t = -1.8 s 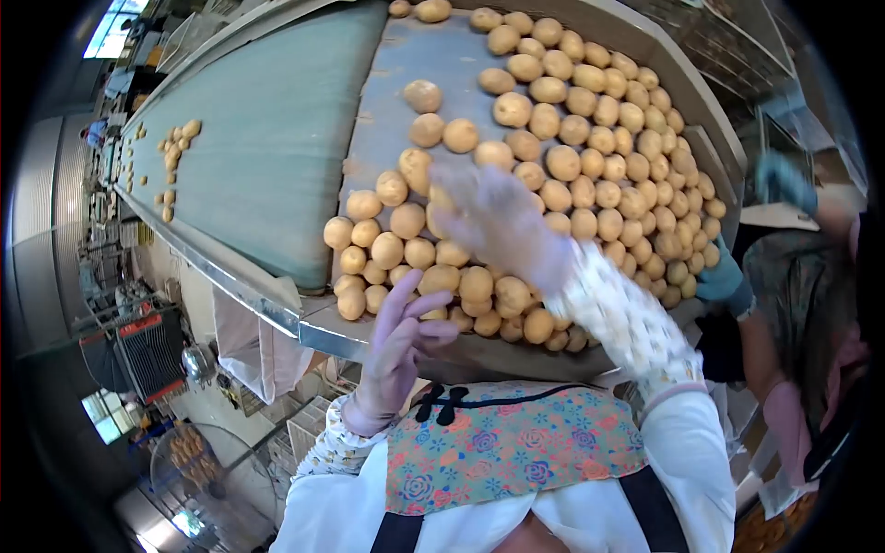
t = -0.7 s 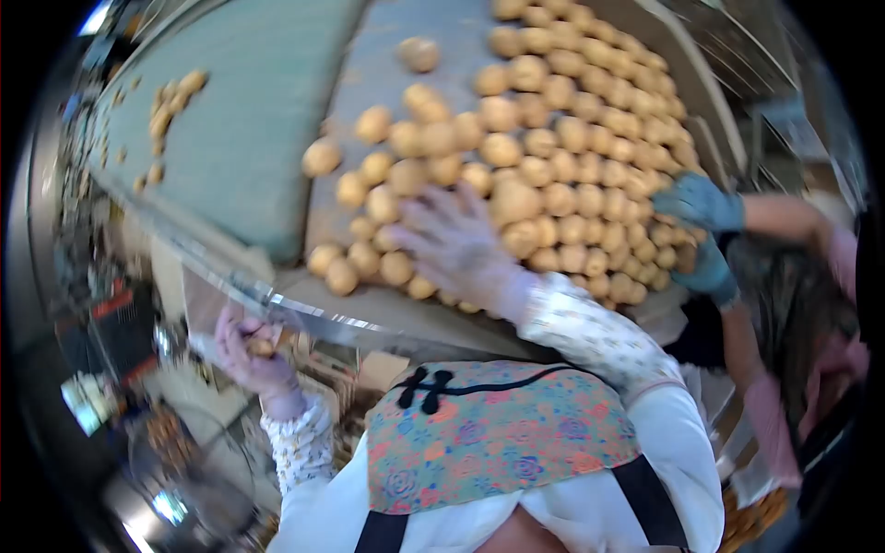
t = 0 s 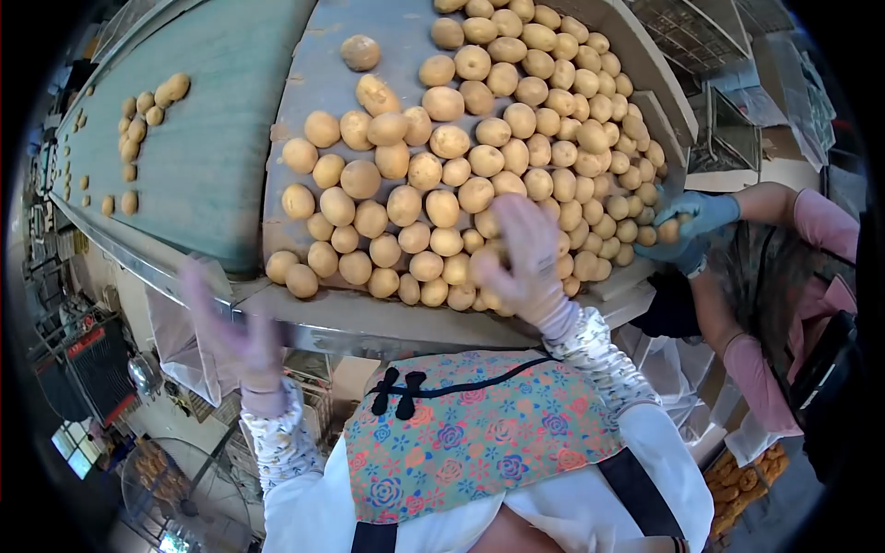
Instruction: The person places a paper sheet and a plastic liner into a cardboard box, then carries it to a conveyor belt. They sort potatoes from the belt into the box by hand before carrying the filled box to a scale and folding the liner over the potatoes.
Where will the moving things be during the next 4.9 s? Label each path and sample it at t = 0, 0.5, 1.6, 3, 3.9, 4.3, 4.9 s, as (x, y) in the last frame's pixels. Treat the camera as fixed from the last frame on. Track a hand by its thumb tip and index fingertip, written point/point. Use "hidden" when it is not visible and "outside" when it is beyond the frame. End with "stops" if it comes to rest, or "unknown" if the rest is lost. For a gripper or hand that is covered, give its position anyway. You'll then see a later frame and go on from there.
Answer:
left hand: (262, 293)/(198, 263) (303, 245)/(271, 192) (309, 264)/(302, 234) (316, 271)/(303, 245) (357, 308)/(349, 285) (333, 261)/(328, 233) (305, 109)/(309, 69)
right hand: (477, 272)/(486, 212) (513, 238)/(518, 201) (506, 77)/(534, 47) (383, 115)/(398, 80) (350, 257)/(353, 229) (439, 168)/(455, 109) (474, 255)/(464, 209)

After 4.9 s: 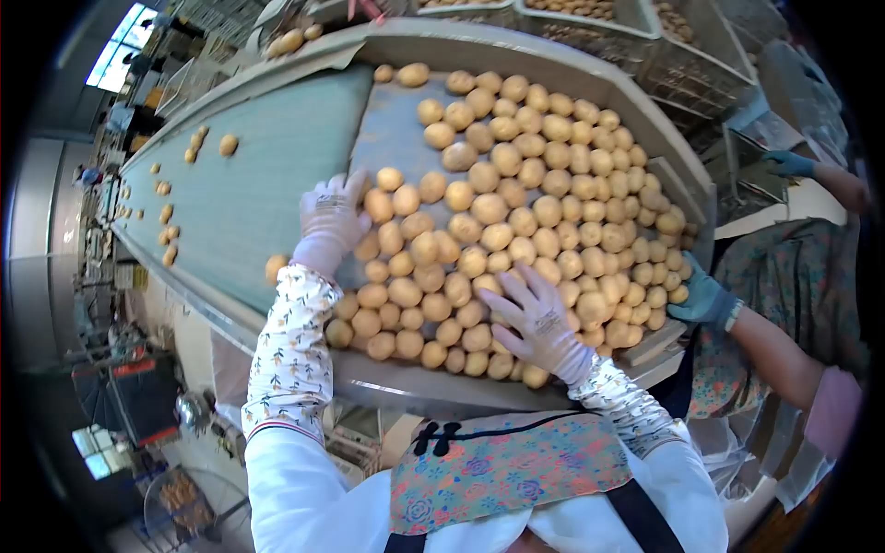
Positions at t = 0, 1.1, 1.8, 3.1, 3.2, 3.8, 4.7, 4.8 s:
yellow potato: hidden hidden hidden (512, 287) outside hidden hidden hidden
small round potato: (383, 73) (383, 73) (383, 73) (383, 73) (383, 73) (383, 73) (362, 212) (376, 237)
small yellow potato: hidden hidden hidden hidden hidden hidden (432, 99) (391, 208)
left hand: (358, 206)/(359, 172) (354, 338)/(313, 303) (365, 341)/(360, 336) (349, 346)/(341, 338) (351, 346)/(343, 338) (357, 108)/(353, 80) (344, 201)/(371, 190) (354, 223)/(379, 210)
right hand: (500, 330)/(489, 291) (462, 269)/(474, 217) (522, 323)/(531, 281) (479, 228)/(477, 171) (523, 58)/outside (478, 286)/(476, 234) (422, 99)/(428, 90) (400, 203)/(394, 182)

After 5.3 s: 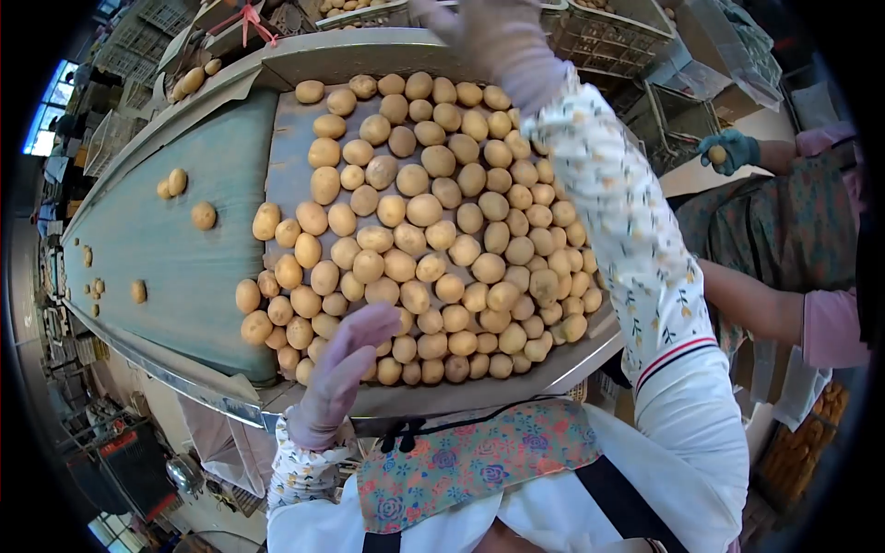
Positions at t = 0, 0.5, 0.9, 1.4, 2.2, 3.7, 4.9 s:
left hand: (368, 356)/(383, 309) (432, 362)/(422, 291) (353, 301)/(339, 242) (351, 372)/(324, 328) (294, 373)/(253, 344) (307, 374)/(297, 378) (324, 354)/(335, 292)
right hand: (414, 32)/outside (434, 330)/(426, 277) (509, 320)/(515, 277) (442, 267)/(440, 224) (393, 287)/(390, 236) (343, 352)/(347, 343) (382, 359)/(362, 293)

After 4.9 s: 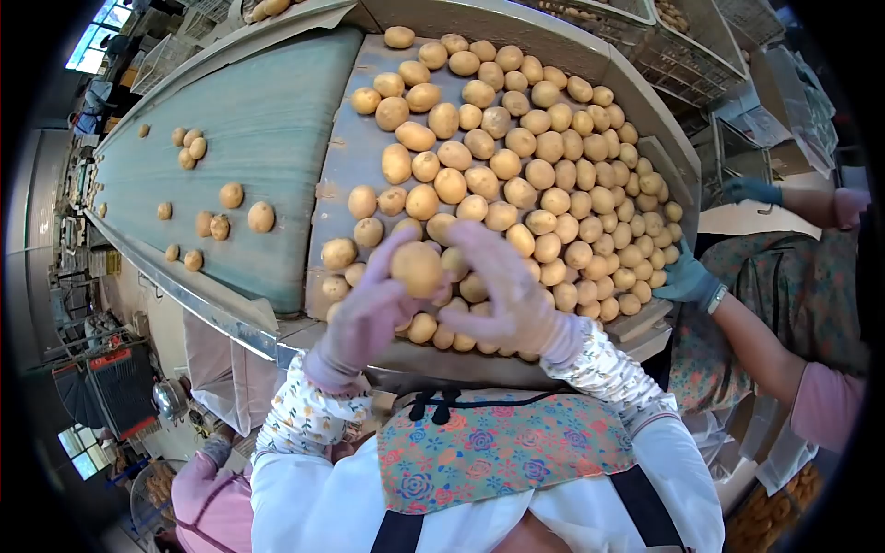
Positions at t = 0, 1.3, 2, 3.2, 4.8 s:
plastic-lined cardboard box of potatoes: hidden hidden hidden (649, 263) (558, 409)
large yellow potato: (416, 268) (473, 301) hidden hidden hidden
left hand: (400, 287)/(416, 232) (455, 286)/(482, 277) (516, 382)/(556, 346) (597, 282)/(599, 283) (521, 486)/(519, 492)
right hand: (453, 306)/(456, 234) (532, 294)/(549, 254) (587, 350)/(596, 337) (630, 290)/(636, 280) (550, 483)/(550, 478)

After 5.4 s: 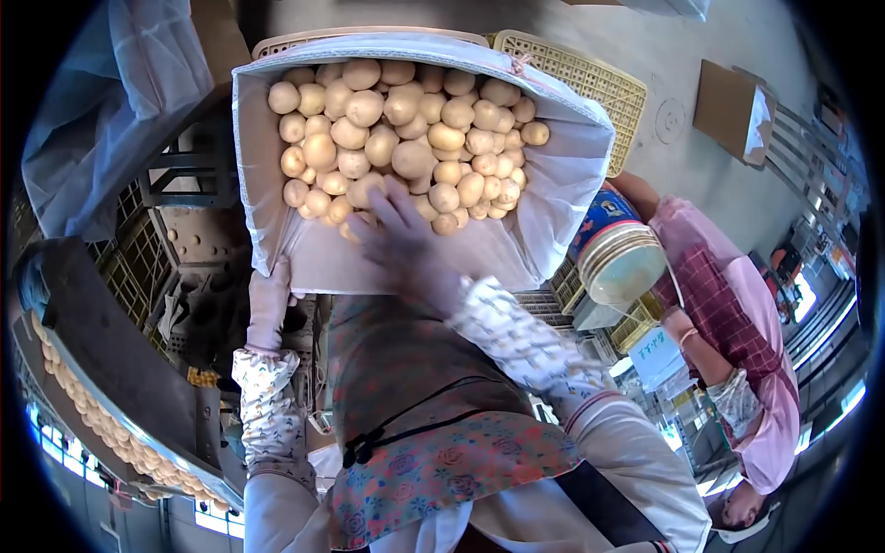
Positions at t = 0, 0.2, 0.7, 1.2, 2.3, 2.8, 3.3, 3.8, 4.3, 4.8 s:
plastic-lined cardboard box of potatoes: (412, 163) (413, 162) (424, 176) (424, 180) (432, 176) (429, 174) (435, 170) (416, 165) stops
greenish-yellow potato: hidden hidden hidden hidden hidden hidden (464, 219) (481, 238) (381, 284) (177, 527)
left hand: (283, 255)/(285, 267) (286, 255)/(293, 263) (329, 271)/(324, 270) (318, 274)/(317, 269) (321, 77)/(292, 63) (332, 73)/(295, 60) (331, 72)/(295, 59) (474, 258)/(478, 209) (386, 295)/(395, 237) (254, 410)/(272, 377)
right hand: (374, 245)/(372, 204) (529, 248)/(554, 230) (557, 264)/(550, 264) (549, 266)/(549, 269) (331, 234)/(320, 202) (450, 219)/(439, 188) (446, 238)/(446, 206) (455, 260)/(450, 210) (391, 318)/(396, 242) (197, 518)/(169, 526)

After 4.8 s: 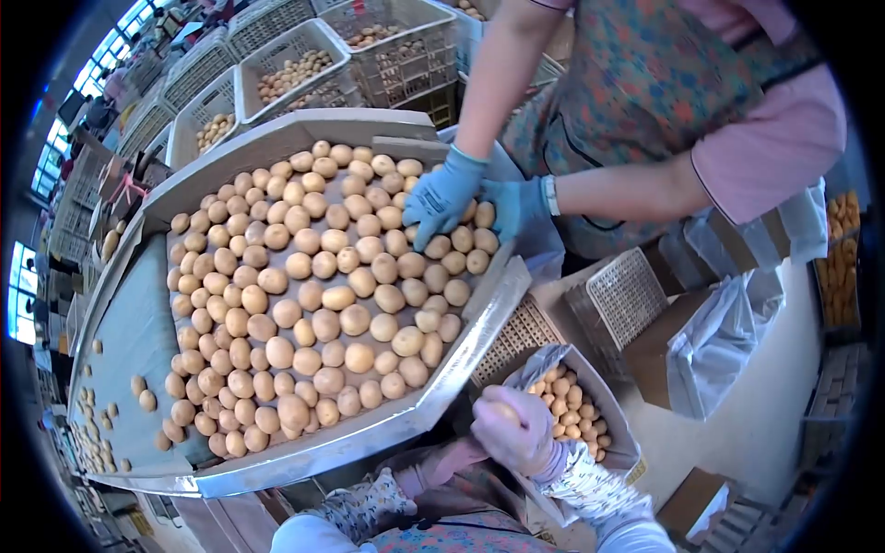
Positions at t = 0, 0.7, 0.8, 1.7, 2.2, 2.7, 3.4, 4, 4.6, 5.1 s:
plastic-lined cardboard box of potatoes: (570, 422) (570, 422) (570, 422) (565, 432) (564, 428) (567, 428) (564, 432) (566, 433) (546, 436) (524, 436)
left hand: (479, 434)/(501, 433) (494, 441)/(499, 432) (496, 440)/(499, 431) (576, 369)/(575, 343) (576, 364)/(572, 347) (578, 364)/(572, 348) (574, 361)/(570, 343) (578, 364)/(573, 344) (575, 371)/(577, 341) (475, 434)/(476, 429)
right hand: (477, 426)/(474, 402) (546, 434)/(547, 404) (563, 468)/(566, 442) (557, 487)/(560, 478) (565, 386)/(577, 385) (565, 455)/(576, 444) (501, 444)/(511, 430) (554, 500)/(566, 495) (554, 514)/(544, 513) (555, 510)/(540, 510)

